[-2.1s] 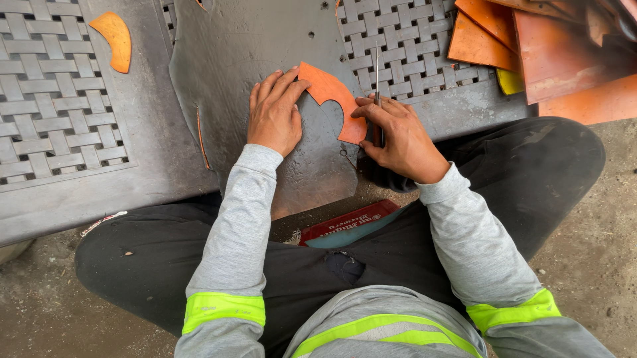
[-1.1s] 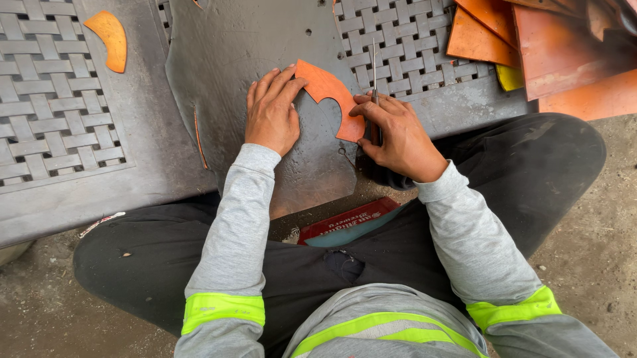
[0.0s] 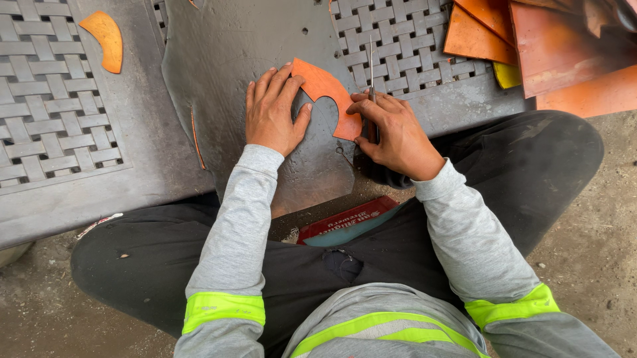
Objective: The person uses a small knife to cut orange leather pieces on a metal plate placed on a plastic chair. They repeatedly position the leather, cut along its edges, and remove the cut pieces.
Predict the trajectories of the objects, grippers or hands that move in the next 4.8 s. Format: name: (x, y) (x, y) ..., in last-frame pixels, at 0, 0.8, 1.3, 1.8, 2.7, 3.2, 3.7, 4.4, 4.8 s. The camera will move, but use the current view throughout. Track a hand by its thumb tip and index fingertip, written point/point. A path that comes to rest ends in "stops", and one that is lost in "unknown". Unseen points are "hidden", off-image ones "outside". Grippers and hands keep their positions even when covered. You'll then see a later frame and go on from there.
thin pointed knife with a brown wooden handle: (372, 94) (372, 95) (412, 31) (341, 42) (330, 43) (361, 70) (388, 132) (366, 173) (368, 168)
left hand: (308, 107)/(301, 81) (342, 138)/(306, 84) (342, 140)/(308, 78) (342, 142)/(309, 78) (343, 143)/(311, 81) (344, 144)/(313, 81) (347, 142)/(315, 80) (338, 113)/(322, 75) (337, 110)/(321, 75)
right hand: (359, 139)/(352, 112) (359, 141)/(351, 110) (385, 24)/(376, 14) (333, 36)/(328, 41) (319, 37)/(317, 45) (355, 64)/(351, 72) (379, 125)/(375, 129) (355, 172)/(353, 161) (356, 169)/(354, 159)

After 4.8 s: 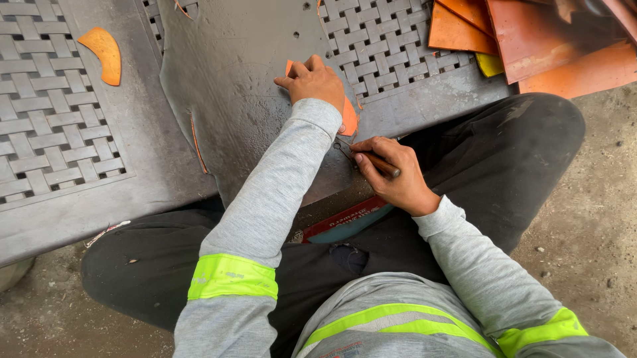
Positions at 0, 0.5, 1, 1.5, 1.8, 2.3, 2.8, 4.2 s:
curved orange template with a round notch: (333, 92) (334, 90) (332, 88) (330, 77) stops
thin pointed knife with a brown wooden handle: (369, 156) (372, 154) (425, 121) (350, 66) (343, 64) (318, 72) (355, 63) (354, 105)
left hand: (333, 108)/(314, 75) (337, 121)/(316, 75) (340, 131)/(316, 79) (346, 130)/(310, 70) (348, 130)/(310, 70) stops
right hand: (358, 158)/(355, 149) (360, 154)/(356, 145) (411, 120)/(410, 117) (341, 74)/(346, 82) (336, 76)/(344, 80) (317, 77)/(324, 71) (343, 70)/(341, 68) (350, 103)/(349, 101)

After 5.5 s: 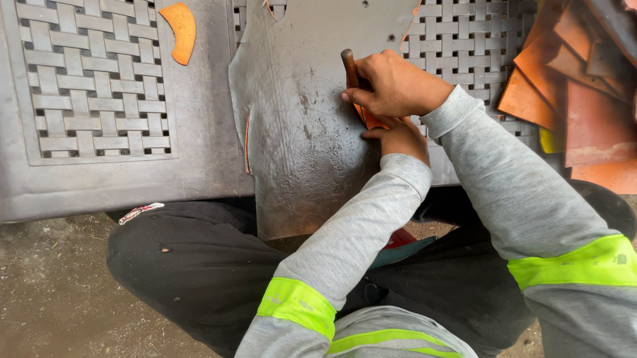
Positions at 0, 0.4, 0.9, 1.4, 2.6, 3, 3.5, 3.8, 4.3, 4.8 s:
curved orange template with a round notch: (376, 117) (375, 117) (379, 116) (383, 118) (388, 140) (299, 136) (251, 130) (254, 113) (250, 107) (252, 108)
thin pointed knife with a brown wooden handle: (352, 82) (345, 77) (390, 26) (421, 83) (514, 173) (463, 198) (437, 170) (434, 188) (428, 206) (434, 192)
large dark gray sheet with punched holes: (320, 94) (320, 94) (320, 94) (320, 94) (320, 94) (320, 94) (329, 118) (336, 125) (334, 142) (331, 146)
left hand: (412, 143)/(396, 120) (414, 138)/(390, 115) (404, 139)/(389, 118) (403, 142)/(393, 122) (404, 174)/(386, 148) (311, 179)/(301, 148) (276, 161)/(249, 136) (278, 146)/(249, 121) (270, 144)/(248, 123) (268, 144)/(246, 119)
right hand: (346, 98)/(364, 91) (339, 92)/(352, 83) (377, 25)/(384, 30) (420, 77)/(413, 75) (505, 159)/(501, 148) (449, 185)/(447, 180) (418, 183)/(421, 171) (419, 204)/(421, 186) (411, 225)/(413, 213) (415, 210)/(417, 199)

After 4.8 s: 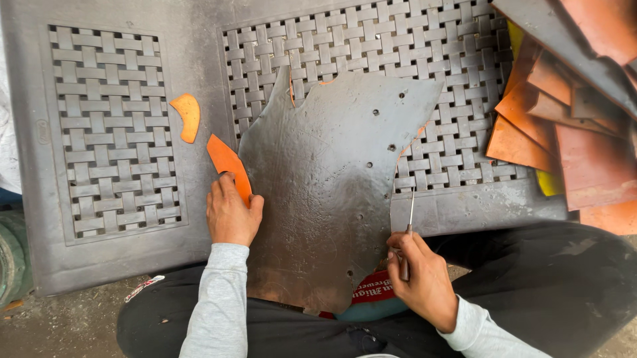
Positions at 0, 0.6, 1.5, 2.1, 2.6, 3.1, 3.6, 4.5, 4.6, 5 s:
curved orange template with a round notch: (235, 165) (226, 187) (233, 222) (232, 228) (235, 258) (292, 229) (271, 200) (237, 196) (242, 196) (343, 183)
thin pointed knife with a brown wooden handle: (408, 236) (415, 222) (423, 208) (414, 218) (417, 215) (414, 216) (416, 212) (401, 225) (402, 222) (403, 216)
large dark gray sheet with punched holes: (322, 186) (321, 184) (318, 180) (317, 182) (324, 187) (325, 189) (327, 183) (314, 195) (315, 199) (310, 200)
left hand: (252, 196)/(231, 176) (250, 201)/(230, 179) (253, 211)/(232, 188) (258, 218)/(232, 188) (268, 236)/(243, 204) (299, 218)/(285, 191) (276, 200)/(261, 179) (250, 197)/(234, 182) (254, 198)/(239, 184) (332, 186)/(327, 173)
right hand: (391, 255)/(392, 244) (397, 239)/(398, 228) (414, 226)/(401, 214) (404, 236)/(393, 218) (408, 234)/(397, 216) (405, 234)/(398, 218) (404, 229)/(397, 215) (388, 244)/(379, 229) (390, 243)/(382, 226) (392, 236)/(385, 218)

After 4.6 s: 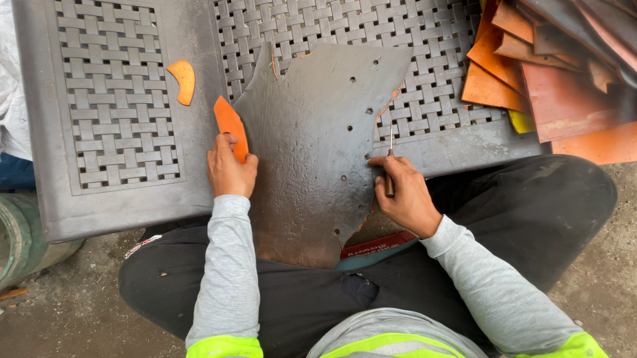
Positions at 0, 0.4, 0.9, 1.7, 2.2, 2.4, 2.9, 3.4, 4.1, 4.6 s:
curved orange template with a round notch: (234, 126) (327, 100) (324, 91) (324, 91) (326, 60) (330, 55) (332, 40) (336, 41) (348, 47) (371, 46)
thin pointed knife with a brown wooden handle: (390, 158) (391, 152) (389, 155) (404, 111) (385, 71) (378, 63) (373, 63) (374, 62) (451, 29) (427, 53)
large dark gray sheet with punched holes: (308, 151) (304, 151) (302, 149) (321, 133) (322, 121) (318, 117) (321, 112) (321, 107) (322, 118) (324, 106)
left hand: (249, 155)/(233, 141) (323, 136)/(317, 122) (234, 191)/(214, 179) (258, 178)/(255, 179) (310, 104)/(313, 71) (322, 103)/(320, 69) (302, 63)/(311, 39) (298, 66)/(314, 44) (337, 80)/(327, 40) (363, 74)/(345, 36)
right hand: (380, 179)/(371, 164) (382, 173)/(373, 156) (370, 179)/(371, 161) (382, 132)/(387, 113) (370, 98)/(372, 68) (361, 103)/(363, 67) (350, 112)/(354, 72) (354, 105)/(354, 72) (426, 53)/(434, 38) (414, 78)/(408, 60)

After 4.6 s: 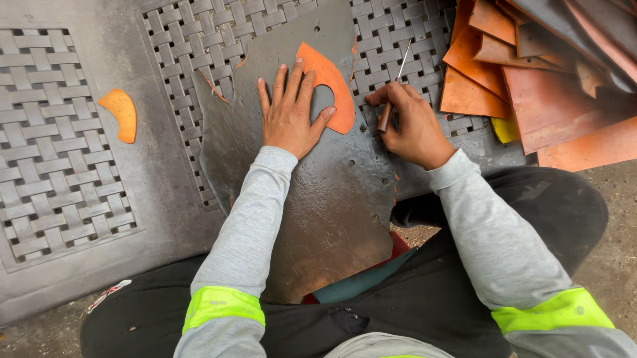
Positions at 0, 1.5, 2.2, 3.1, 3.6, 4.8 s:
curved orange template with a round notch: (336, 85) (344, 90) (342, 90) (321, 104) (324, 85) (336, 85)
thin pointed knife with a brown wooden handle: (394, 89) (398, 105) (395, 101) (413, 97) (409, 96) (384, 102)
left hand: (334, 109)/(311, 72) (304, 101)/(316, 85) (323, 98)/(317, 80) (329, 64)/(291, 41) (315, 84)/(310, 62) (316, 99)/(325, 67)
right hand: (385, 115)/(376, 98) (368, 139)/(386, 116) (364, 138)/(377, 111) (389, 123)/(400, 101) (384, 121)/(395, 99) (359, 138)/(369, 112)

